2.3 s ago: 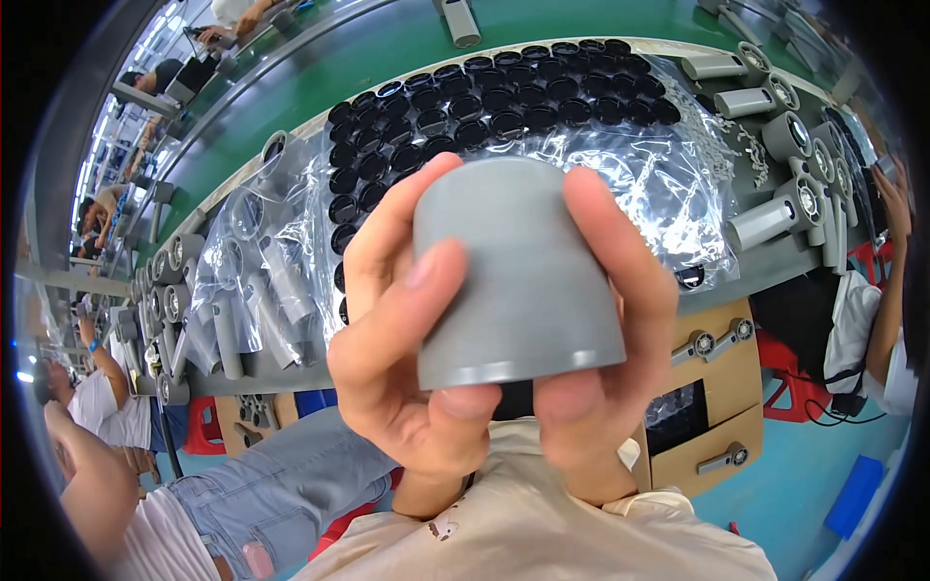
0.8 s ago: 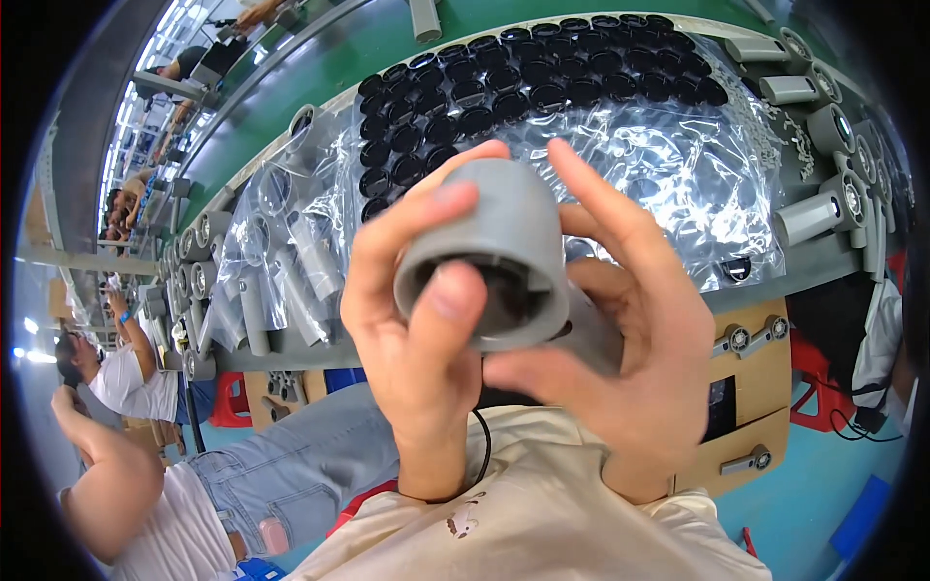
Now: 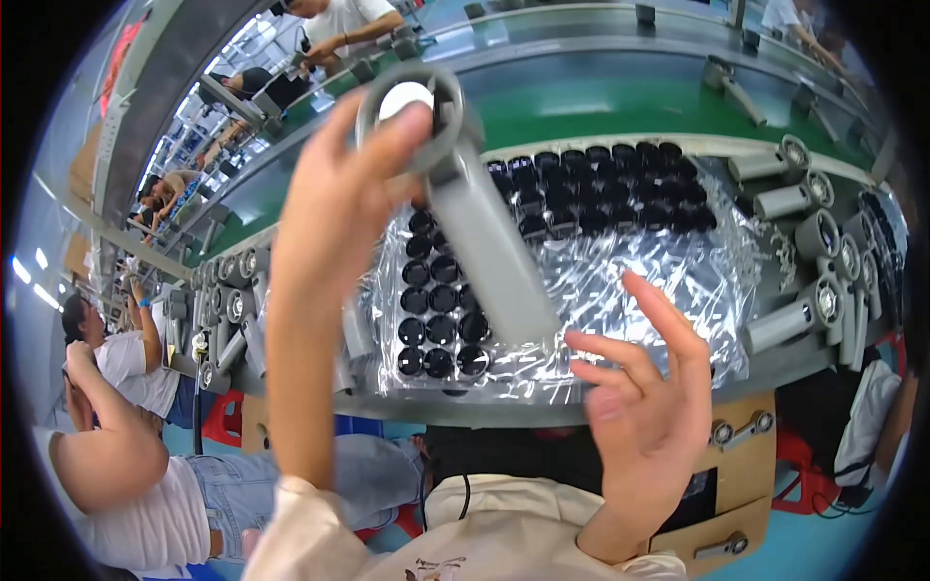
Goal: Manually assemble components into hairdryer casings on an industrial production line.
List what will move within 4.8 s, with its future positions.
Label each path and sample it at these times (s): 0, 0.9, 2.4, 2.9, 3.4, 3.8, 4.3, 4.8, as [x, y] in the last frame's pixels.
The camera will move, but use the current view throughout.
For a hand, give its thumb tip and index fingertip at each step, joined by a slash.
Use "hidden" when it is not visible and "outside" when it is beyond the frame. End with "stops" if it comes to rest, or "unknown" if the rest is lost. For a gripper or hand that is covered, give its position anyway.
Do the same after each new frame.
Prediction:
gray hairdryer casing: [450, 182] [468, 94] [320, 167] stops
gray hairdryer casing: hidden hidden [558, 357] [577, 351] [573, 365] [566, 368] [579, 372] [596, 375]
left hand: [426, 101]/[424, 79] [482, 69]/[460, 59] [531, 278]/[574, 288] [551, 271]/[597, 284] [545, 279]/[598, 289] [540, 283]/[593, 298] [558, 289]/[605, 307] [573, 288]/[618, 309]
right hand: [583, 391]/[639, 296] [771, 171]/[765, 174] [782, 254]/[786, 248] [721, 298]/[709, 282] [595, 384]/[556, 358] [585, 373]/[560, 357] [603, 387]/[609, 346] [580, 230]/[586, 206]

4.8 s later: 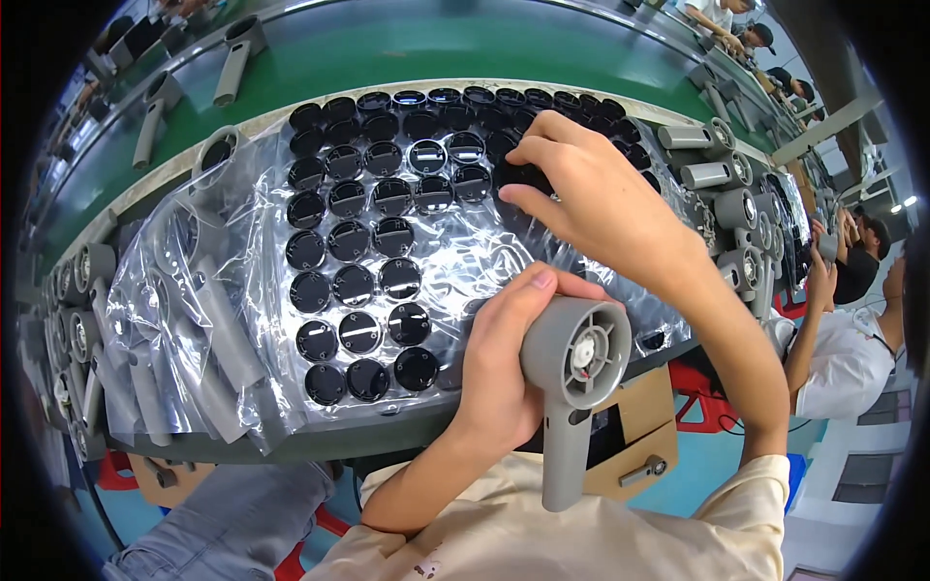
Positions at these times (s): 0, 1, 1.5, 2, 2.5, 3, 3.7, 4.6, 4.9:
gray hairdryer casing: [573, 370] [557, 380] [564, 375] [576, 359] [575, 359] [579, 360] [579, 361] [613, 384] [659, 385]
round black cap: [511, 179] [495, 180] [690, 357] [645, 377] [633, 361] [647, 362] [615, 368] [622, 378] [664, 393]
left hand: [532, 268]/[585, 291] [507, 274]/[563, 297] [515, 277]/[584, 294] [521, 276]/[589, 295] [511, 277]/[587, 295] [508, 277]/[592, 294] [516, 274]/[590, 296] [498, 290]/[613, 297] [647, 498]/[562, 298]
right hand: [520, 191]/[526, 163] [504, 182]/[529, 169] [669, 403]/[706, 306] [633, 435]/[669, 336] [613, 403]/[652, 337] [618, 407]/[670, 336] [596, 401]/[622, 344] [682, 443]/[631, 280] [731, 446]/[666, 274]

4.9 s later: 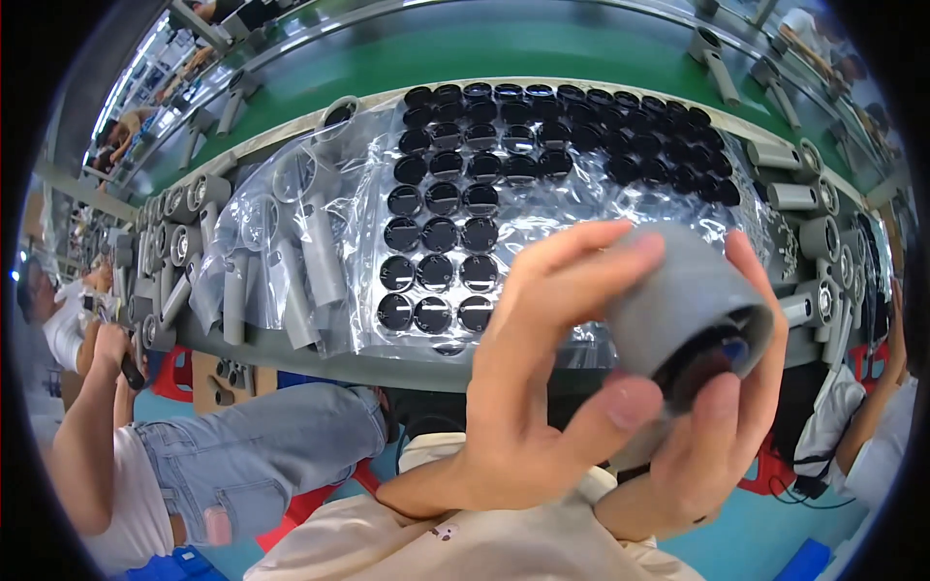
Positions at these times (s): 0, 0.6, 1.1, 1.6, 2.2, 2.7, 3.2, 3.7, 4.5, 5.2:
gray hairdryer casing: [683, 320] [630, 325] [641, 322] [672, 342] [664, 342] [670, 350] [647, 356] [659, 328] [640, 323] [597, 268]
round black cap: [703, 366] [592, 397] [606, 407] hidden hidden hidden hidden [569, 383] [549, 375] [466, 302]
left hand: [650, 414]/[605, 228] [580, 418]/[484, 205] [564, 421]/[523, 224] outside/[482, 529] [651, 378]/[545, 207] [468, 559]/[506, 400] [591, 491]/[606, 304] [520, 385]/[481, 217] [532, 392]/[494, 241] [522, 310]/[431, 195]
right hand: [744, 389]/[716, 248] [533, 470]/[659, 273] [589, 484]/[680, 265] [647, 513]/[785, 324] [659, 369]/[692, 258] [582, 463]/[768, 282] [580, 473]/[700, 267] [550, 405]/[648, 249] [529, 401]/[614, 254] [564, 389]/[612, 310]

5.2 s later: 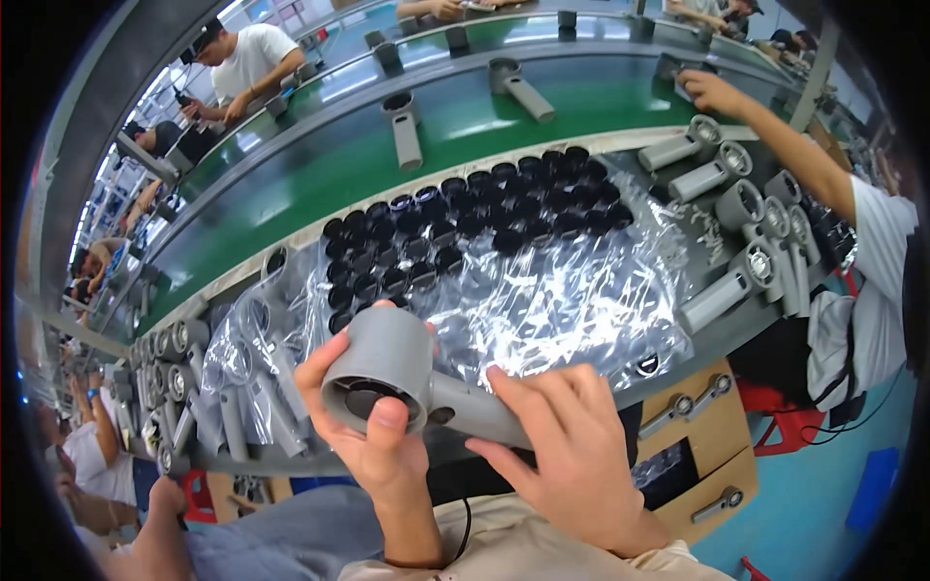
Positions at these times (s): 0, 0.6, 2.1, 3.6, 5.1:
gray hairdryer casing: [400, 378] [518, 36] [532, 83] stops
gray hairdryer casing: [516, 86] [516, 86] [432, 404] [570, 397] [608, 386]
left hand: [396, 404]/[333, 330] [374, 373]/[347, 306] [399, 324]/[432, 303] [418, 321]/[462, 313] [441, 319]/[481, 317]
right hand: [490, 445]/[499, 375] [554, 82]/[584, 72] [710, 222]/[713, 217] [707, 211]/[700, 202] [464, 257]/[466, 233]

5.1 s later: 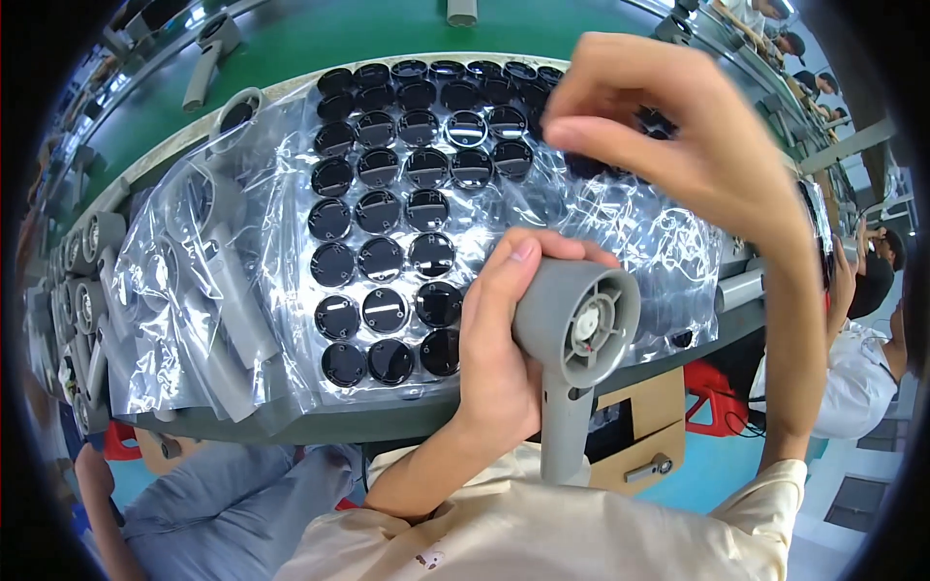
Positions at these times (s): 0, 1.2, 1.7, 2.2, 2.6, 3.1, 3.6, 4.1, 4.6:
gray hairdryer casing: [574, 337] [570, 348] [557, 325] [561, 323] [562, 322] [561, 316] [565, 317] stops
round black cap: [510, 158] [690, 357] [632, 339] [639, 341] [645, 321] [634, 320] [624, 316] [599, 313] [602, 317]
left hand: [503, 239]/[562, 250] [479, 244]/[559, 245] [474, 237]/[558, 236] [474, 238]/[563, 234] [472, 237]/[561, 234] [468, 240]/[562, 235] [468, 240]/[559, 236] [481, 243]/[563, 236] [493, 241]/[566, 243]
right hand: [570, 167]/[578, 138] [668, 456]/[722, 318] [630, 403]/[667, 308] [635, 401]/[667, 298] [636, 367]/[678, 289] [619, 364]/[657, 296] [619, 354]/[630, 302] [591, 348]/[592, 306] [600, 374]/[587, 322]

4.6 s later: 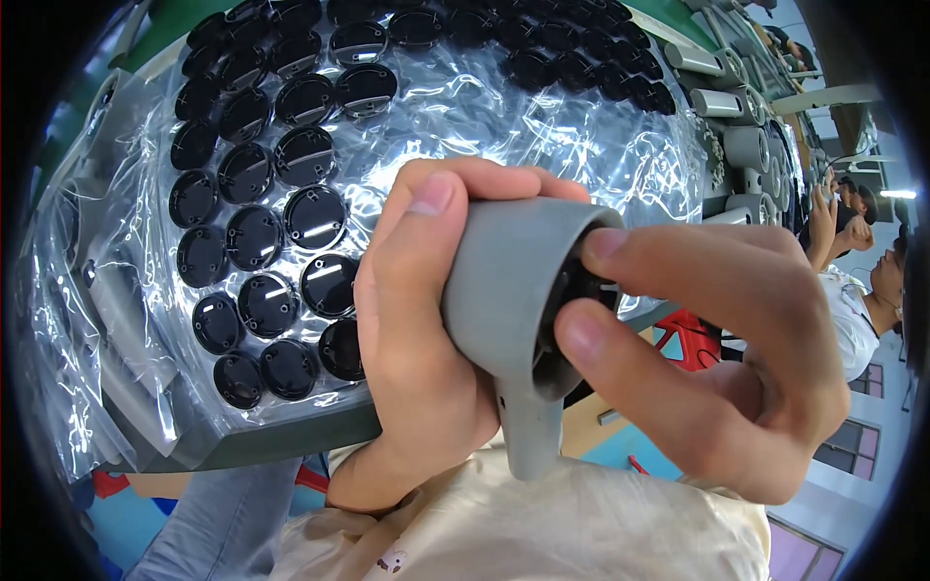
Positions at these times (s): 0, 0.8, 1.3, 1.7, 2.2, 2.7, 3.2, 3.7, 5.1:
gray hairdryer casing: [526, 305] [637, 372] [681, 340] [697, 462] [695, 420] [714, 385] [796, 427] [775, 379] [648, 420]
round black cap: [581, 302] [666, 396] [674, 412] [678, 537] [669, 528] [696, 451] [722, 450] [751, 448] [609, 527]
left hand: [394, 192]/[511, 182] [312, 254]/[606, 145] [607, 552]/[379, 253] [670, 573]/[359, 457] [666, 578]/[356, 359] [723, 520]/[721, 290] [802, 536]/[545, 47] [801, 526]/[579, 64] outside/[373, 252]
right hand: [579, 382]/[560, 325] [690, 426]/[648, 201] [709, 535]/[649, 169] outside/[746, 294] outside/[753, 299] [605, 469]/[737, 289] [715, 559]/[835, 328] [698, 523]/[799, 273] [542, 534]/[761, 285]

